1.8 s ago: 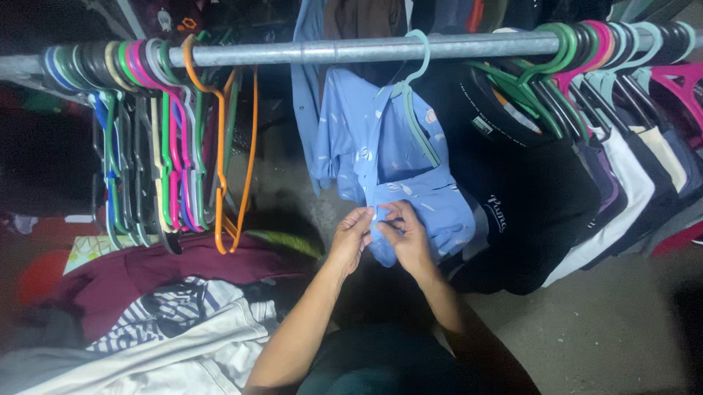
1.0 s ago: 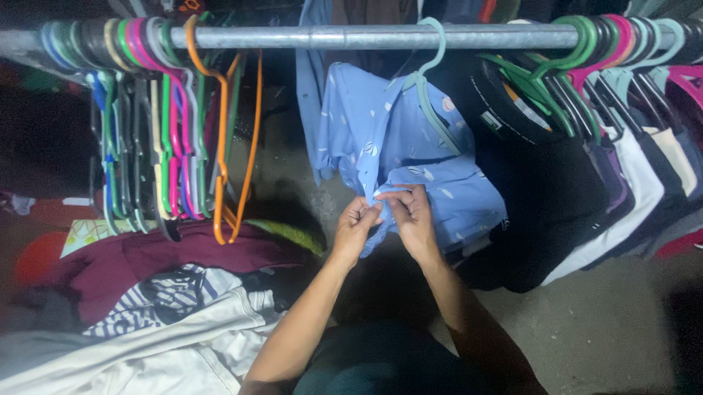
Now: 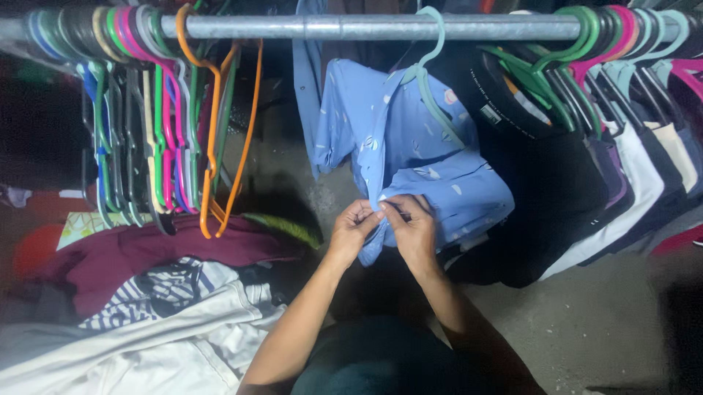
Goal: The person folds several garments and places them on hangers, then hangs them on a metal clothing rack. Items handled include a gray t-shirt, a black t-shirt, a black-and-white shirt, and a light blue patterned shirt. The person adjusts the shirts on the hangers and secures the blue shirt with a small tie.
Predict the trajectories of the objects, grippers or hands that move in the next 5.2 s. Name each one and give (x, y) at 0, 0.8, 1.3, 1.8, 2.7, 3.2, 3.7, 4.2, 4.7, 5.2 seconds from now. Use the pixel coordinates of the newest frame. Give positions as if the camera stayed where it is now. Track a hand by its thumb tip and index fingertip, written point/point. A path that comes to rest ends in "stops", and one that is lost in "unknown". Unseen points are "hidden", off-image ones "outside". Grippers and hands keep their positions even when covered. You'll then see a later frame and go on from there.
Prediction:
left hand: (381, 214)/(382, 208) (370, 205)/(373, 203) (373, 209)/(375, 201) (376, 205)/(371, 200) (384, 218)/(369, 197) (366, 200)/(366, 187) (374, 214)/(375, 209) (374, 210)/(376, 209) (369, 220)/(372, 194) (371, 220)/(357, 189)
right hand: (385, 206)/(388, 200) (384, 206)/(385, 203) (386, 203)/(386, 198) (385, 200)/(385, 193) (387, 196)/(376, 191) (373, 217)/(378, 199) (389, 200)/(391, 200) (389, 197)/(400, 191) (387, 202)/(390, 200) (377, 216)/(378, 208)

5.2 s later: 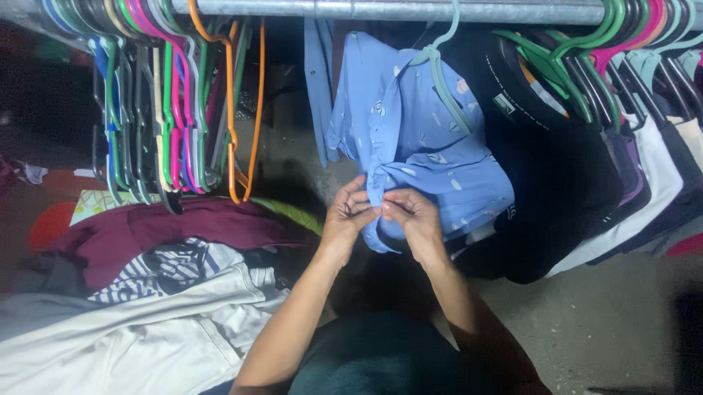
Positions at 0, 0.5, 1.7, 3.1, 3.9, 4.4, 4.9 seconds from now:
left hand: (379, 208)/(366, 177) (370, 206)/(373, 207) (373, 205)/(376, 198) (374, 206)/(374, 201) (377, 203)/(376, 198) stops
right hand: (385, 206)/(386, 198) (387, 205)/(389, 202) (387, 201)/(387, 195) (383, 200)/(385, 198) (388, 198)/(387, 193) (390, 194)/(388, 190) (391, 197)/(403, 181)

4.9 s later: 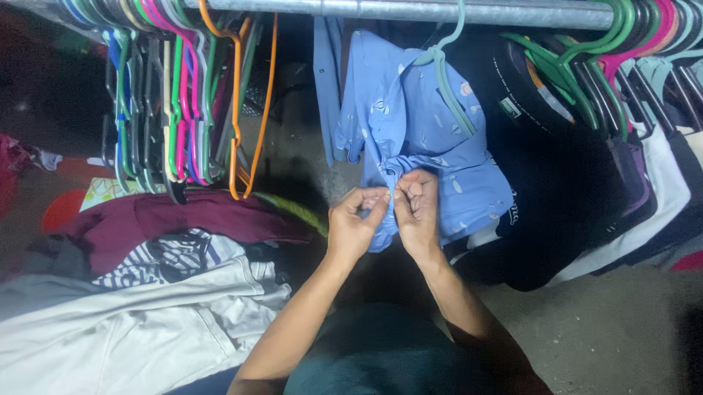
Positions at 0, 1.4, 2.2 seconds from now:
light blue patterned shirt: (422, 138) (439, 130) (423, 142)
left hand: (385, 201)/(383, 194) (429, 172)/(413, 152) (380, 209)/(375, 207)
right hand: (395, 194)/(407, 178) (457, 187)/(463, 179) (383, 213)/(385, 204)

